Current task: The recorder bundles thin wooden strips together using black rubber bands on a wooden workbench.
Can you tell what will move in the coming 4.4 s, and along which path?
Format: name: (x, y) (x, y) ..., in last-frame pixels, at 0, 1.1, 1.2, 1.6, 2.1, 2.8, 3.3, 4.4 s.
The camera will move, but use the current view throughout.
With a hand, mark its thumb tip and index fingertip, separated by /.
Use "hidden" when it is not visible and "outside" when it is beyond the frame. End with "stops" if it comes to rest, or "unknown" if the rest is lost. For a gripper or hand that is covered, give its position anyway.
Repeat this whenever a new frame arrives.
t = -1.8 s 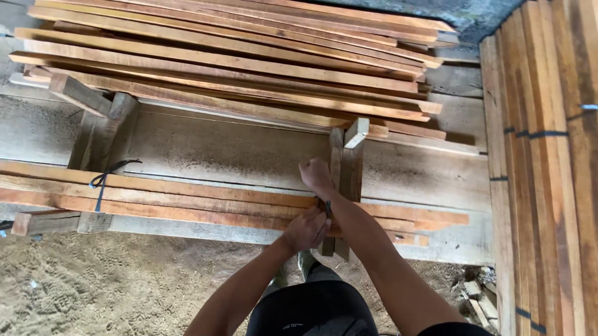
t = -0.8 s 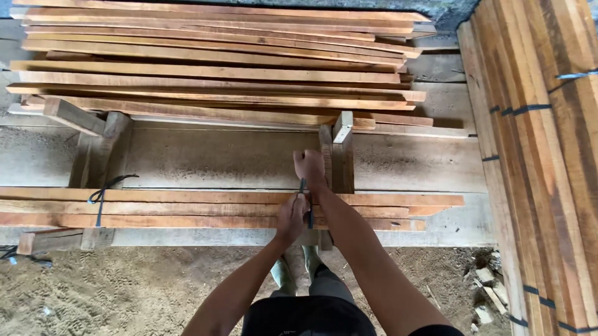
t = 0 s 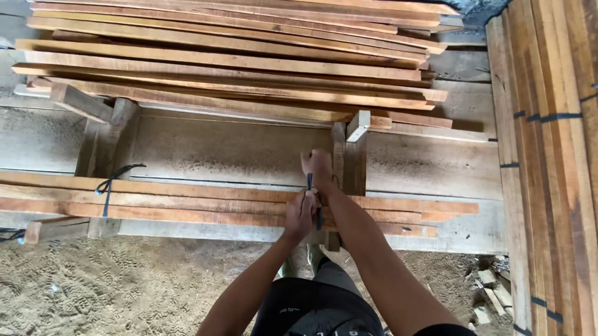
right hand: (304, 152)/(312, 165) (312, 166)/(315, 176) (310, 167)/(313, 176) (305, 158)/(309, 170) (343, 155)/(342, 164) (304, 158)/(307, 167) (314, 149)/(316, 161) (302, 155)/(308, 165)

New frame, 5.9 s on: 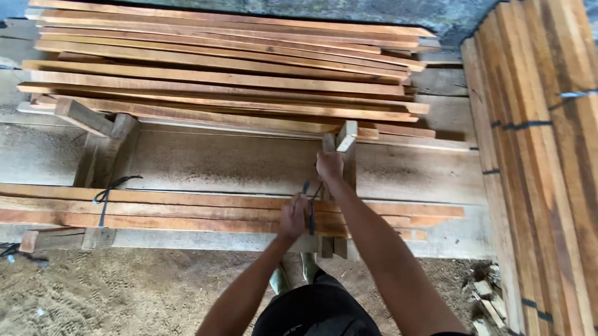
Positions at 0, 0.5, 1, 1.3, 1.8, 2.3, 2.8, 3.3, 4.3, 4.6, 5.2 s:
left hand: (303, 194)/(306, 216) (306, 171)/(306, 182) (311, 185)/(311, 186) (313, 212)/(304, 196) (313, 187)/(309, 194) (319, 193)/(317, 199) (319, 197)/(310, 198) (323, 194)/(316, 196) (319, 198)/(311, 196) (313, 201)/(305, 198) (316, 201)/(304, 199)
right hand: (321, 151)/(322, 160) (327, 203)/(331, 204) (327, 214)/(322, 206) (326, 208)/(323, 200) (328, 208)/(323, 200) (344, 189)/(341, 197) (308, 178)/(308, 166) (328, 192)/(328, 183) (323, 198)/(320, 198) stops

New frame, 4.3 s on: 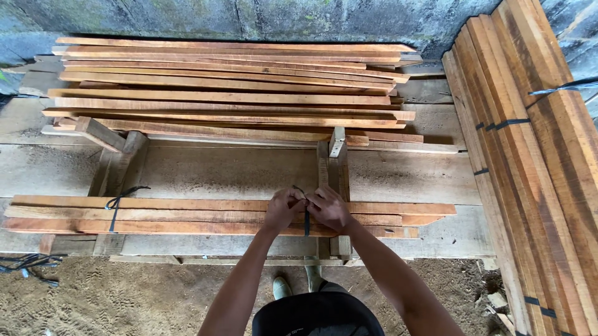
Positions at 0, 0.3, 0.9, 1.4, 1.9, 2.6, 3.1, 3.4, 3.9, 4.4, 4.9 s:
left hand: (305, 198)/(298, 198) (301, 202)/(293, 199) (304, 202)/(292, 200) (303, 199)/(301, 196) (307, 203)/(302, 199) (303, 207)/(299, 210) (300, 206)/(301, 207) (301, 207)/(299, 208) (299, 206)/(296, 211) (284, 194)/(288, 196) (259, 191)/(255, 204)
right hand: (310, 198)/(306, 198) (307, 200)/(306, 199) (307, 199)/(306, 199) (302, 193)/(304, 193) (306, 193)/(305, 197) (310, 189)/(308, 189) (313, 188)/(311, 188) (309, 184)/(310, 187) (288, 178)/(298, 184) (304, 174)/(306, 177) (307, 174)/(313, 179)

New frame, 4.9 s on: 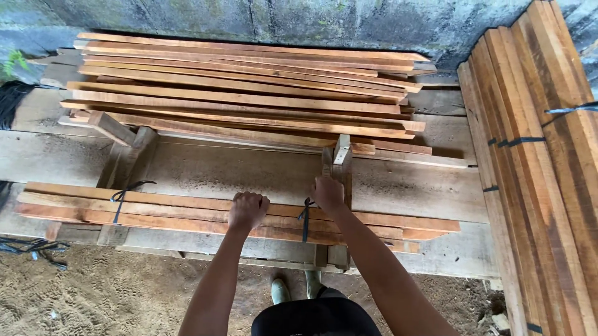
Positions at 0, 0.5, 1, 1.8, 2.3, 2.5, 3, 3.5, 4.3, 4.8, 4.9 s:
bundle of wooden strips: (224, 216) (225, 218) (231, 218) (202, 223) (202, 221) (205, 221) (206, 211) (208, 195) (209, 189) stops
black rubber band: (306, 216) (308, 217) (319, 227) (304, 232) (308, 230) (310, 229) (315, 220) (317, 205) (314, 197) stops
left hand: (265, 197)/(260, 210) (264, 200)/(260, 206) (262, 204)/(256, 205) (176, 224)/(170, 196) (184, 234)/(172, 195) (185, 235)/(180, 194) (181, 218)/(186, 187) (187, 184)/(180, 179) (181, 158)/(172, 169) stops
right hand: (314, 183)/(319, 188) (313, 186)/(318, 188) (288, 197)/(300, 200) (261, 223)/(273, 206) (268, 220)/(275, 206) (268, 219)/(276, 207) (265, 203)/(276, 201) (273, 178)/(284, 192) (273, 170)/(281, 183) stops

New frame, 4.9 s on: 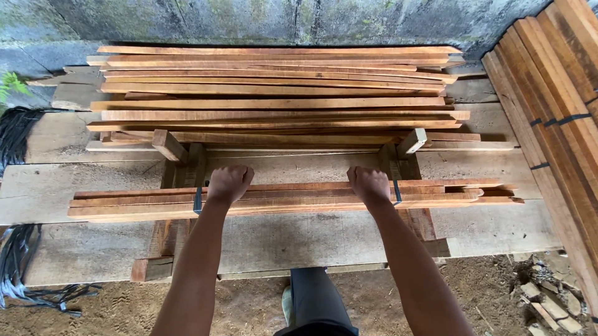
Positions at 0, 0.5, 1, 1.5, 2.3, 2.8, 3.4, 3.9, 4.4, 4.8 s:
black rubber band: (396, 191) (397, 191) (399, 193) (398, 196) hidden hidden hidden hidden hidden (382, 198)
left hand: (248, 171)/(241, 181) (249, 172)/(242, 182) (295, 214)/(282, 183) (283, 214)/(283, 182) (237, 214)/(239, 186) (238, 216)/(239, 188) (238, 214)/(239, 185) (240, 217)/(232, 188) (360, 223)/(360, 184) (383, 212)/(378, 183)
right hand: (352, 171)/(359, 182) (353, 170)/(359, 182) (345, 171)/(358, 182) (302, 213)/(298, 179) (368, 213)/(369, 183) (367, 212)/(370, 184) (369, 209)/(368, 183) (363, 211)/(362, 187) (383, 216)/(370, 182) (436, 209)/(440, 184)

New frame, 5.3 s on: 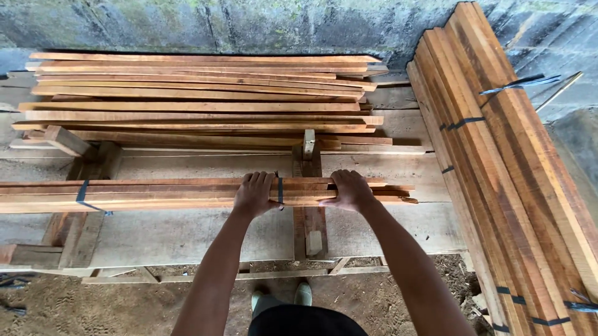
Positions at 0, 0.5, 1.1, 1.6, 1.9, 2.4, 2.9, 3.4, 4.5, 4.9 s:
left hand: (278, 206)/(272, 177) (278, 205)/(271, 179) (278, 204)/(271, 179) (278, 205)/(270, 178) (279, 203)/(271, 177) (273, 203)/(272, 173) (189, 208)/(184, 178) (186, 213)/(192, 178) (189, 206)/(174, 182) (190, 209)/(176, 185)
right hand: (325, 203)/(334, 183) (359, 201)/(342, 178) (330, 208)/(338, 182) (320, 201)/(326, 180) (320, 201)/(326, 180) (313, 202)/(329, 180) (299, 208)/(321, 180) (239, 209)/(237, 181) (224, 207)/(240, 181) (225, 208)/(242, 186)

